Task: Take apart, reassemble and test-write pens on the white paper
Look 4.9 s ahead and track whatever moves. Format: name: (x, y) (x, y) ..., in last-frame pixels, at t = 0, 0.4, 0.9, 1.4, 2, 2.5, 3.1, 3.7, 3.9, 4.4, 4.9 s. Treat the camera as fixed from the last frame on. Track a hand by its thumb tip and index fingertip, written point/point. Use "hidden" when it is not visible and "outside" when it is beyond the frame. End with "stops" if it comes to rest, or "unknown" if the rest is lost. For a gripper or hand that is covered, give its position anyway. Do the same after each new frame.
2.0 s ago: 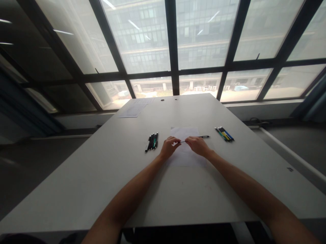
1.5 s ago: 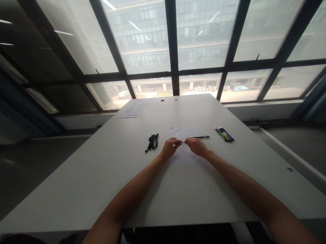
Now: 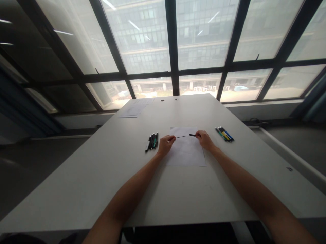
black pen (barrel): (197, 136) (195, 136) (196, 136) (193, 138) (188, 140) stops
right hand: (197, 136)/(195, 136) (196, 136)/(194, 137) (196, 136)/(195, 137) (193, 138)/(192, 139) (188, 140)/(186, 141) (188, 140)/(186, 142) (187, 141)/(185, 142) (188, 140)/(185, 141) (188, 140)/(186, 141) (188, 140)/(185, 141) (187, 143)/(185, 142)

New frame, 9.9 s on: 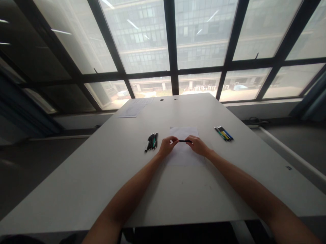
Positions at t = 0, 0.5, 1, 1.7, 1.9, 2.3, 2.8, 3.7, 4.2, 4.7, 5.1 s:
black pen (barrel): (186, 141) (186, 141) (185, 141) (184, 140) (184, 139) (183, 135) (201, 133) (204, 138) (199, 138) (190, 142) (192, 138)
left hand: (178, 141)/(178, 141) (179, 141)/(178, 141) (179, 141)/(178, 143) (177, 139)/(177, 141) (177, 139)/(178, 140) (175, 137)/(175, 138) (177, 139)/(180, 143) (176, 143)/(178, 142) (179, 142)/(181, 141) (187, 151)/(184, 151) (184, 146)/(182, 147)
right hand: (187, 142)/(185, 143) (187, 142)/(185, 143) (187, 143)/(185, 143) (188, 141)/(187, 141) (187, 141)/(187, 141) (191, 135)/(191, 134) (206, 125)/(204, 128) (209, 127)/(209, 133) (204, 125)/(204, 132) (194, 128)/(193, 134) (185, 136)/(183, 142)

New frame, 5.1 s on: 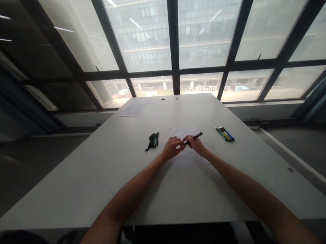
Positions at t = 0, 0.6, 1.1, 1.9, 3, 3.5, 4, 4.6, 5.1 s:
black pen (barrel): (193, 138) (200, 135) (198, 136) (196, 137) (202, 137) (190, 141) (189, 141) (192, 139) (202, 131)
white paper sheet: (187, 148) (188, 147) (191, 152) stops
left hand: (185, 146)/(183, 147) (181, 146)/(182, 140) (183, 151)/(186, 145) (183, 151)/(186, 145) (184, 149)/(185, 141) (190, 154)/(193, 146) (189, 154)/(191, 148) (187, 151)/(189, 141) (179, 143)/(181, 136)
right hand: (186, 136)/(184, 142) (189, 135)/(191, 138) (189, 137)/(192, 139) (188, 140)/(191, 141) (194, 133)/(193, 134) (191, 142)/(186, 132) (190, 140)/(184, 133) (194, 138)/(188, 131) (202, 127)/(205, 119)

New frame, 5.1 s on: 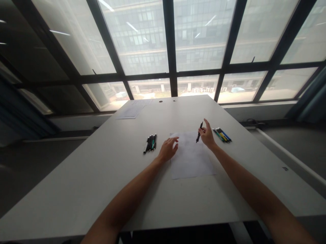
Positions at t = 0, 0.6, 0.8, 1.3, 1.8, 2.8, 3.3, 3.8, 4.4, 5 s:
black pen (barrel): (199, 132) (215, 134) hidden hidden hidden (218, 137) stops
left hand: (177, 145)/(179, 138) (178, 146)/(180, 144) (178, 146)/(180, 145) (178, 146)/(180, 146) (178, 146)/(180, 145) (176, 146)/(177, 146) (174, 144)/(175, 144) (159, 139)/(158, 138) (157, 139)/(154, 138) (162, 138)/(161, 137)
right hand: (200, 129)/(203, 121) (213, 133)/(215, 133) (214, 133)/(217, 132) (216, 133)/(218, 132) (217, 132)/(218, 132) (191, 145)/(190, 144) (191, 144)/(189, 144) (191, 141)/(190, 143) stops

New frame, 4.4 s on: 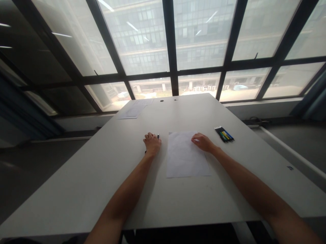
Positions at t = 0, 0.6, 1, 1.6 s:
black click pen: (158, 138) (162, 139) (172, 136) (179, 138)
left hand: (159, 139)/(156, 137) (164, 137)/(162, 137) (172, 135)/(171, 134) (173, 136)/(171, 135)

